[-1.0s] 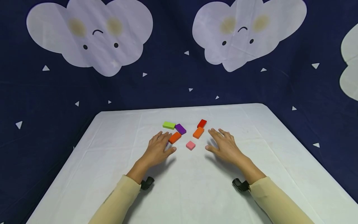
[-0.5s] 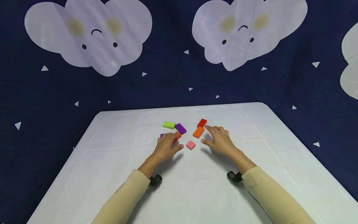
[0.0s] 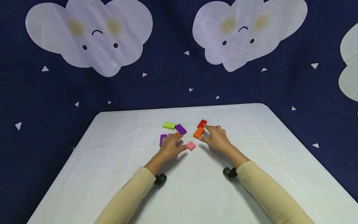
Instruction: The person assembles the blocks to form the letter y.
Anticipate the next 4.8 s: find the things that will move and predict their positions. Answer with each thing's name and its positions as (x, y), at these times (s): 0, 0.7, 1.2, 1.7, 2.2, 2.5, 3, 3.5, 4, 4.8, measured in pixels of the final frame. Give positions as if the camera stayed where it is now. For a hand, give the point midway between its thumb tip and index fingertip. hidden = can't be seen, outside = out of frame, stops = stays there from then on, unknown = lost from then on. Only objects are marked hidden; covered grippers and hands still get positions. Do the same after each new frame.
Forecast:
small pink square block: (191, 146) (192, 146) (192, 145) (191, 145) (191, 145) (191, 145) (191, 146) (191, 146) (191, 151) (193, 163)
orange rectangular block: (199, 133) (198, 133) (198, 133) (199, 132) (198, 132) (198, 132) (198, 132) (199, 133) (201, 134) (201, 149)
left hand: (185, 141) (188, 143) (191, 144) (192, 145) (193, 145) (193, 146) (193, 146) (193, 146) (193, 152) (196, 164)
right hand: (202, 131) (202, 131) (202, 132) (201, 132) (200, 132) (200, 132) (201, 132) (201, 132) (203, 133) (203, 149)

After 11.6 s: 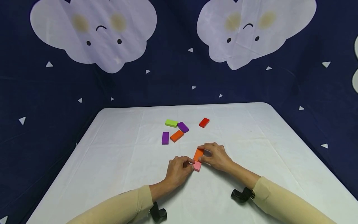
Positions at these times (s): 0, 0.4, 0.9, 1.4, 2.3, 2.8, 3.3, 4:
left hand: (194, 166) (193, 165) (192, 165) (192, 165) (198, 158) stops
right hand: (199, 154) (200, 154) (200, 154) (200, 154) (204, 138) (208, 125) (206, 119) (206, 119)

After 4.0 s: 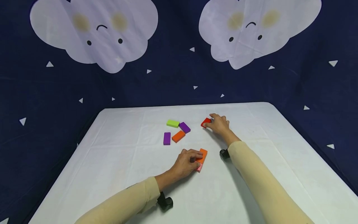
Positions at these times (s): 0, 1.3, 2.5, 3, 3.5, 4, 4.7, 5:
red rectangular block: (206, 122) (207, 123) (207, 140) (207, 143) stops
right hand: (208, 119) (209, 122) (208, 139) (208, 142) stops

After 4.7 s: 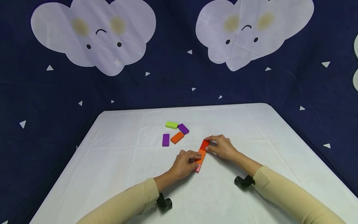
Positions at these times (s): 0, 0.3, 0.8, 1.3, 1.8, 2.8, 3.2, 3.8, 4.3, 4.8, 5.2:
left hand: (200, 161) (200, 161) (200, 161) (200, 161) (198, 159) (172, 143) (168, 136) (176, 134) (170, 135) (164, 138) (165, 139)
right hand: (206, 145) (206, 145) (206, 145) (206, 144) (203, 148) (202, 153) stops

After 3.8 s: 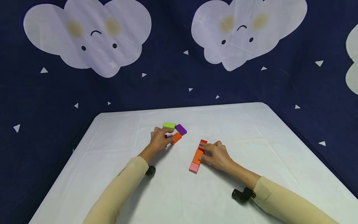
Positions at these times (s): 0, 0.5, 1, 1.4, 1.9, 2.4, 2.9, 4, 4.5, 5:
purple rectangular block: (166, 137) (164, 140) (163, 142) (163, 144) (162, 146) (161, 147) (164, 149) (181, 162) stops
left hand: (174, 135) (167, 136) (161, 139) (162, 140) (160, 144) (159, 145) (162, 148) (179, 160) (181, 161) (182, 161)

